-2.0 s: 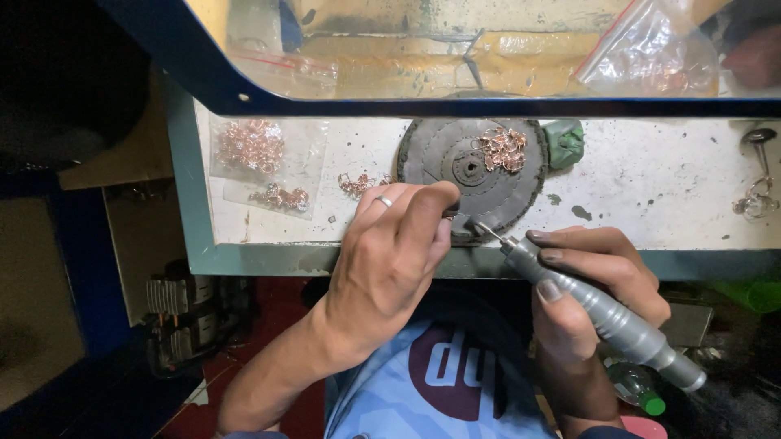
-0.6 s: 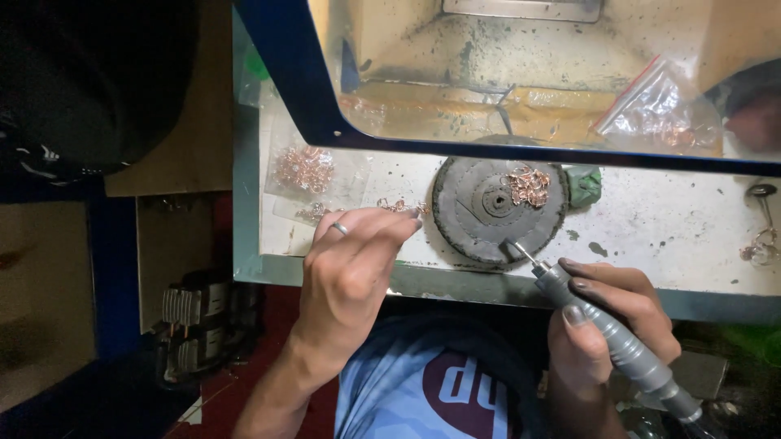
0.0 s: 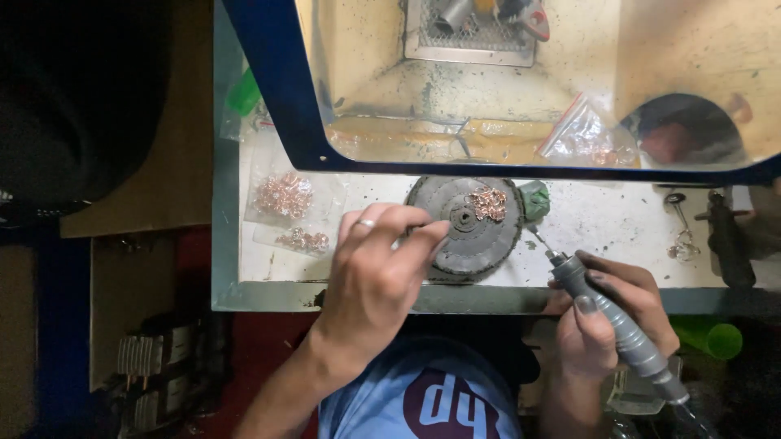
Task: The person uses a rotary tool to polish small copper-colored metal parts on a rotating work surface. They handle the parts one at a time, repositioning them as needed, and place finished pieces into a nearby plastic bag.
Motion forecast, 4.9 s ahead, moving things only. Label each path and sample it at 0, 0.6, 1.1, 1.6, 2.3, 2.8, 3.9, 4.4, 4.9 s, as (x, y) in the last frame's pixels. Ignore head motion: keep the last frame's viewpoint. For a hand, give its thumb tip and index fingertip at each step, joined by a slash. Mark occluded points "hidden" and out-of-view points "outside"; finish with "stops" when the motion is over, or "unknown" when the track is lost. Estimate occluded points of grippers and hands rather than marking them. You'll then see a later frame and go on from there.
gray rotary tool handpiece: (614, 322) (617, 318) (619, 304) (571, 300) (556, 304) (599, 303) (568, 332) stops
small copper-colored metal part: hidden hidden (469, 211) (495, 277) (485, 290) (463, 268) (468, 253) stops
left hand: (440, 243)/(442, 224) (472, 217)/(473, 214) (456, 218)/(460, 209) (488, 285)/(485, 275) (476, 291)/(475, 286) (453, 271)/(458, 252) (450, 256)/(466, 248) (443, 252)/(461, 250) (443, 253)/(460, 249)
right hand: (584, 309)/(594, 278) (581, 299)/(593, 276) (586, 282)/(594, 255) (529, 293)/(542, 263) (492, 304)/(538, 276) (567, 299)/(591, 268) (537, 313)/(531, 290) (530, 310)/(525, 288) (526, 309)/(520, 288)

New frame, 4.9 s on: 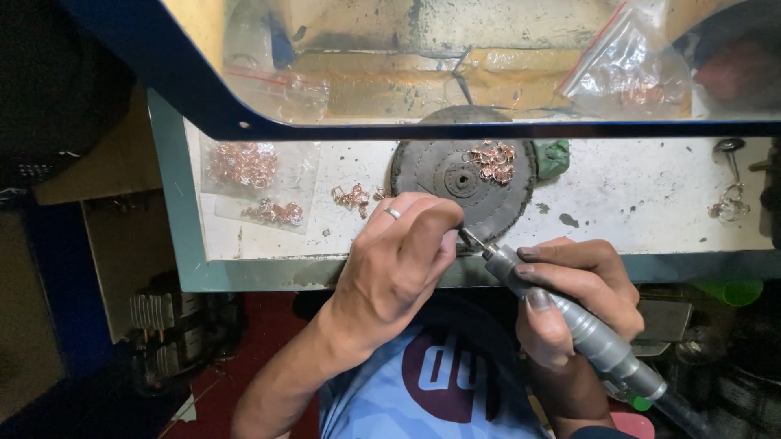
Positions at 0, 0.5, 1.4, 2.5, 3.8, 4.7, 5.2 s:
gray rotary tool handpiece: (574, 320) (581, 324) (641, 306) (555, 338) (551, 330) (608, 329) (601, 331)
small copper-colored metal part: (459, 229) (440, 235) (435, 239) (439, 241) (430, 240) (434, 239) (437, 235)
left hand: (433, 228)/(452, 226) (414, 230)/(437, 223) (423, 251)/(434, 246) (430, 248)/(433, 239) (420, 247)/(424, 253) (417, 245)/(431, 245) (411, 234)/(431, 237)
right hand: (531, 295)/(525, 267) (544, 298)/(540, 274) (624, 275)/(613, 246) (518, 318)/(506, 293) (515, 309)/(504, 281) (578, 300)/(571, 283) (570, 299)/(563, 287)

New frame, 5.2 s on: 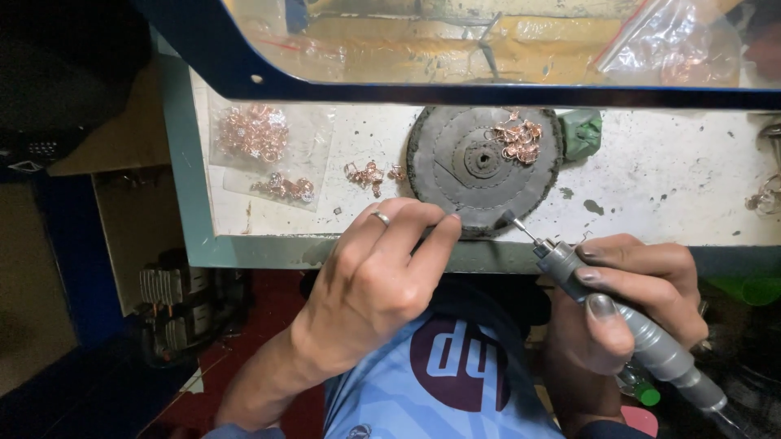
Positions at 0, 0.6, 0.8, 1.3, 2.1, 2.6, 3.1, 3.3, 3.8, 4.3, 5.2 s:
gray rotary tool handpiece: (626, 322) (678, 328) (705, 307) (696, 280) (690, 278) (690, 282) (704, 303) (702, 296) (700, 298) (696, 297) (584, 280)
small copper-colored metal part: (455, 215) (393, 190) (368, 185) (359, 192) (361, 196) (348, 181) hidden hidden hidden hidden hidden
left hand: (427, 213)/(448, 217) (388, 197)/(384, 199) (361, 194)/(360, 197) (358, 199)/(353, 206) (352, 207)/(353, 208) (341, 213)/(336, 190) (489, 166)/(497, 155) (496, 145)/(516, 128) (477, 167)/(511, 136) (461, 152)/(482, 125) (494, 255)/(503, 214)
right hand: (594, 287)/(586, 275) (653, 274)/(636, 281) (700, 299)/(685, 274) (695, 275)/(685, 252) (700, 279)/(685, 258) (708, 297)/(684, 257) (700, 276)/(693, 260) (697, 275)/(689, 255) (687, 275)/(679, 259) (688, 274)/(671, 251) (505, 264)/(567, 273)

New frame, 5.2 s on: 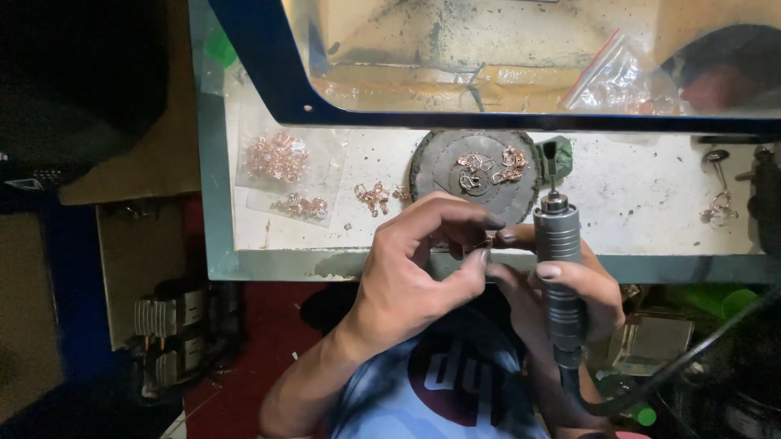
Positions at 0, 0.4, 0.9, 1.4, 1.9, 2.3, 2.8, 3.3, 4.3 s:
gray rotary tool handpiece: (560, 276) (554, 283) (532, 297) (663, 271) (661, 244) (609, 326) (572, 302) (578, 291) (543, 320)
small copper-colored metal part: (489, 239) (487, 256) (474, 270) (466, 221) (467, 214) (463, 216) (460, 216) (459, 217) (458, 222)
left hand: (485, 256)/(491, 221) (476, 263)/(479, 243) (464, 273)/(469, 264) (455, 222)/(461, 213) (464, 224)/(458, 206) (459, 223)/(457, 205) (456, 222)/(459, 199) (450, 221)/(458, 202) (449, 222)/(459, 203)
right hand: (494, 268)/(545, 268) (499, 266)/(542, 275) (487, 284)/(507, 277) (626, 248)/(639, 214) (614, 206)/(625, 181) (569, 299)/(570, 268) (524, 271)/(525, 247) (516, 255)/(518, 237) (505, 285)/(510, 261)

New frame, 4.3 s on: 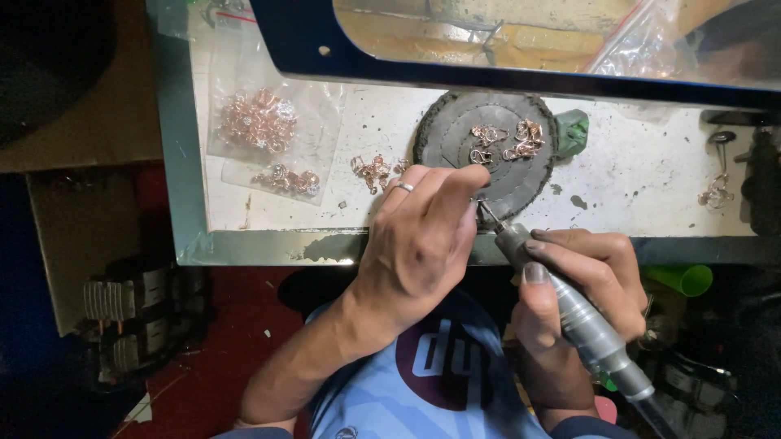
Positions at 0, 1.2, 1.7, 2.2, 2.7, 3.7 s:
gray rotary tool handpiece: (574, 310) (581, 308) (581, 304) (585, 293) (565, 277) (679, 257)
small copper-colored metal part: (476, 201) (484, 213) (478, 200) (480, 211) (494, 233) (481, 196)
left hand: (462, 201)/(481, 180) (461, 195)/(484, 198) (469, 198)/(484, 181) (478, 206)/(472, 200) (481, 252)/(487, 256) (476, 201)/(482, 180)
right hand: (534, 272)/(533, 245) (540, 269)/(536, 242) (543, 271)/(538, 245) (554, 287)/(617, 257) (507, 257)/(559, 247) (639, 233)/(657, 191)

